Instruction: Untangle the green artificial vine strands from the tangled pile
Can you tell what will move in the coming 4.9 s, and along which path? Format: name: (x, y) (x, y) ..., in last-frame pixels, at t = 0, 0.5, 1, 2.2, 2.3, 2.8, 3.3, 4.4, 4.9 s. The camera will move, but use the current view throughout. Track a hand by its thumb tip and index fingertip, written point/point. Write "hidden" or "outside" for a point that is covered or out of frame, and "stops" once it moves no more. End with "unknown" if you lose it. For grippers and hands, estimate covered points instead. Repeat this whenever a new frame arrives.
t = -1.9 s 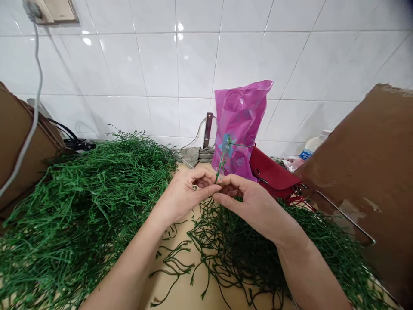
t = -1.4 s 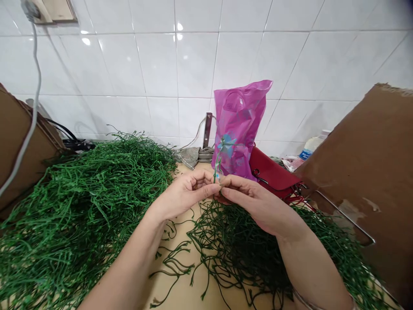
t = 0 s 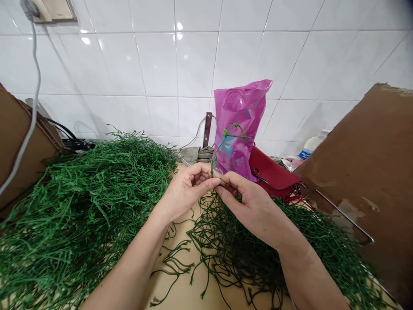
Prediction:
single green vine sprig: (218, 150) (190, 164) (201, 147) (185, 145) (189, 147) (193, 162) (179, 153) (210, 149) hidden
left hand: (225, 180)/(219, 180) (200, 159)/(195, 163) (214, 171)/(205, 175) (205, 166)/(197, 171) (208, 168)/(201, 173) (209, 166)/(206, 170) (197, 155)/(190, 164) (211, 170)/(203, 178) unknown
right hand: (218, 185)/(224, 197) (219, 192)/(218, 209) (237, 175)/(236, 176) (255, 203)/(256, 198) (245, 195)/(243, 187) (210, 185)/(211, 193) (222, 199)/(218, 194) (239, 202)/(268, 214) unknown

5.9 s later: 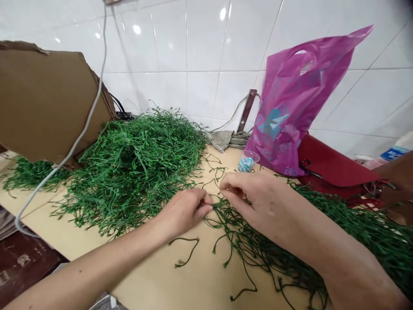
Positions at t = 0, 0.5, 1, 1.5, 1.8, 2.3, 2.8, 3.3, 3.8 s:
few loose green vine strands: (208, 215) (209, 213) (222, 208) hidden hidden hidden hidden hidden hidden
left hand: (210, 207)/(207, 211) (214, 186)/(219, 194) (221, 214)/(226, 201) (220, 221)/(230, 222) (226, 229)/(232, 215) (218, 213)/(224, 202) (196, 169)/(205, 166) (190, 138)/(191, 140) (163, 67)/(161, 65)
right hand: (230, 189)/(235, 202) (185, 261)/(186, 239) (241, 220)/(226, 207) (290, 191)/(283, 182) (302, 200)/(293, 180) (224, 221)/(225, 197) (226, 218)/(220, 208) (223, 217)/(219, 209) (231, 215)/(223, 206)

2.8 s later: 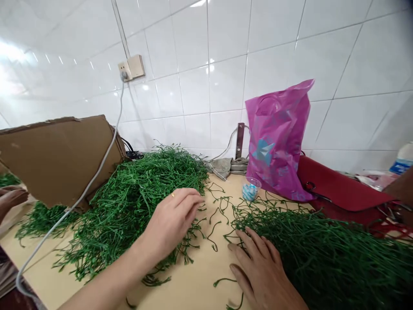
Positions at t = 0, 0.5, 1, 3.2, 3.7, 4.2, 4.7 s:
small bunch of green vine strands: hidden hidden (156, 172) (220, 246) (202, 260) (202, 284) (202, 287)
left hand: (195, 204)/(203, 200) (189, 173)/(190, 174) (161, 127)/(160, 125) (193, 196)/(199, 193) (204, 209)/(207, 213) (222, 236)/(211, 231) (220, 232)/(207, 206)

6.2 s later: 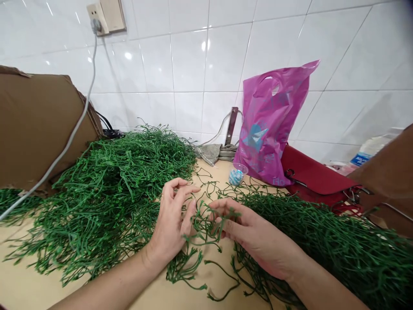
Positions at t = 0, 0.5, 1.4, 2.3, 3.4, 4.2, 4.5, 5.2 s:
small bunch of green vine strands: (188, 254) (178, 267) (176, 265) (169, 282) (169, 281) (168, 283) (171, 284) (172, 283)
left hand: (189, 202)/(200, 192) (206, 208)/(204, 208) (207, 208)/(207, 217) (208, 208)/(206, 218) (207, 210)/(208, 203) (211, 215)/(209, 221) (212, 217)/(207, 225) (211, 216)/(207, 220)
right hand: (214, 215)/(209, 209) (228, 196)/(224, 199) (228, 193)/(231, 205) (215, 212)/(216, 215) (226, 204)/(222, 203) (223, 214)/(217, 218) (238, 199)/(237, 205) (217, 213)/(212, 210)

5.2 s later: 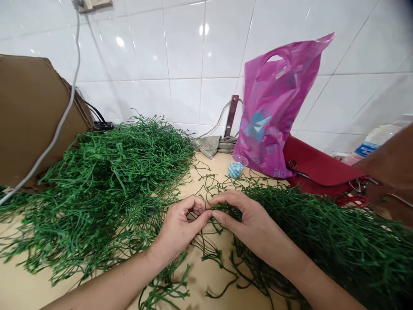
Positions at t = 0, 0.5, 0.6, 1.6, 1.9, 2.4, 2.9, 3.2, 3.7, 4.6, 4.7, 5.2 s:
small bunch of green vine strands: (168, 280) (189, 274) (189, 278) (183, 279) (184, 277) (187, 275) (199, 276) (200, 284) (195, 279) (194, 280) (194, 280) (191, 278)
left hand: (209, 210)/(205, 214) (202, 198)/(202, 204) (209, 205)/(206, 205) (206, 206)/(214, 209) (206, 205)/(215, 208) (204, 204)/(210, 206) (209, 207)/(210, 216) (207, 209)/(208, 218) (206, 204)/(207, 209) (207, 204)/(207, 212) stops
right hand: (216, 207)/(210, 204) (223, 201)/(222, 203) (222, 201)/(222, 203) (250, 187)/(241, 193) (232, 192)/(222, 187) (217, 207)/(215, 200) (226, 207)/(224, 213) (248, 192)/(244, 197) (224, 199)/(219, 195) (216, 205)/(211, 198) (216, 206)/(212, 204) (228, 201)/(222, 206)

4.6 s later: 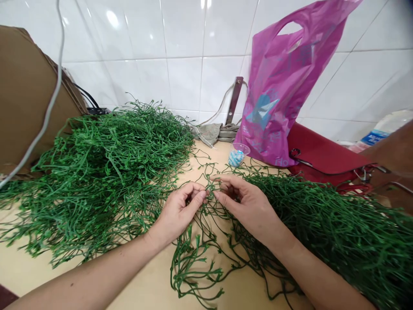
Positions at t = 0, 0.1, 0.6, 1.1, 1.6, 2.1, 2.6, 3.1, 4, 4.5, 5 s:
small bunch of green vine strands: (192, 263) (192, 263) (189, 262) (182, 259) (184, 257) (179, 270) (176, 267) (171, 259) (172, 266) (193, 246) (192, 250)
left hand: (206, 191)/(206, 200) (206, 191)/(206, 200) (207, 192)/(206, 202) (200, 183)/(200, 191) (202, 188)/(203, 194) (201, 189)/(201, 198) (204, 188)/(203, 196) (203, 184)/(200, 189) (217, 190)/(212, 202) (213, 188)/(206, 198) (211, 186)/(207, 194)
right hand: (215, 193)/(210, 185) (215, 193)/(211, 192) (227, 189)/(222, 194) (244, 181)/(250, 192) (215, 194)/(223, 205) (244, 167)/(251, 183) (237, 186)/(235, 188) (227, 182)/(223, 178) (229, 201)/(233, 213) (229, 183)/(226, 194) (230, 181)/(231, 194)

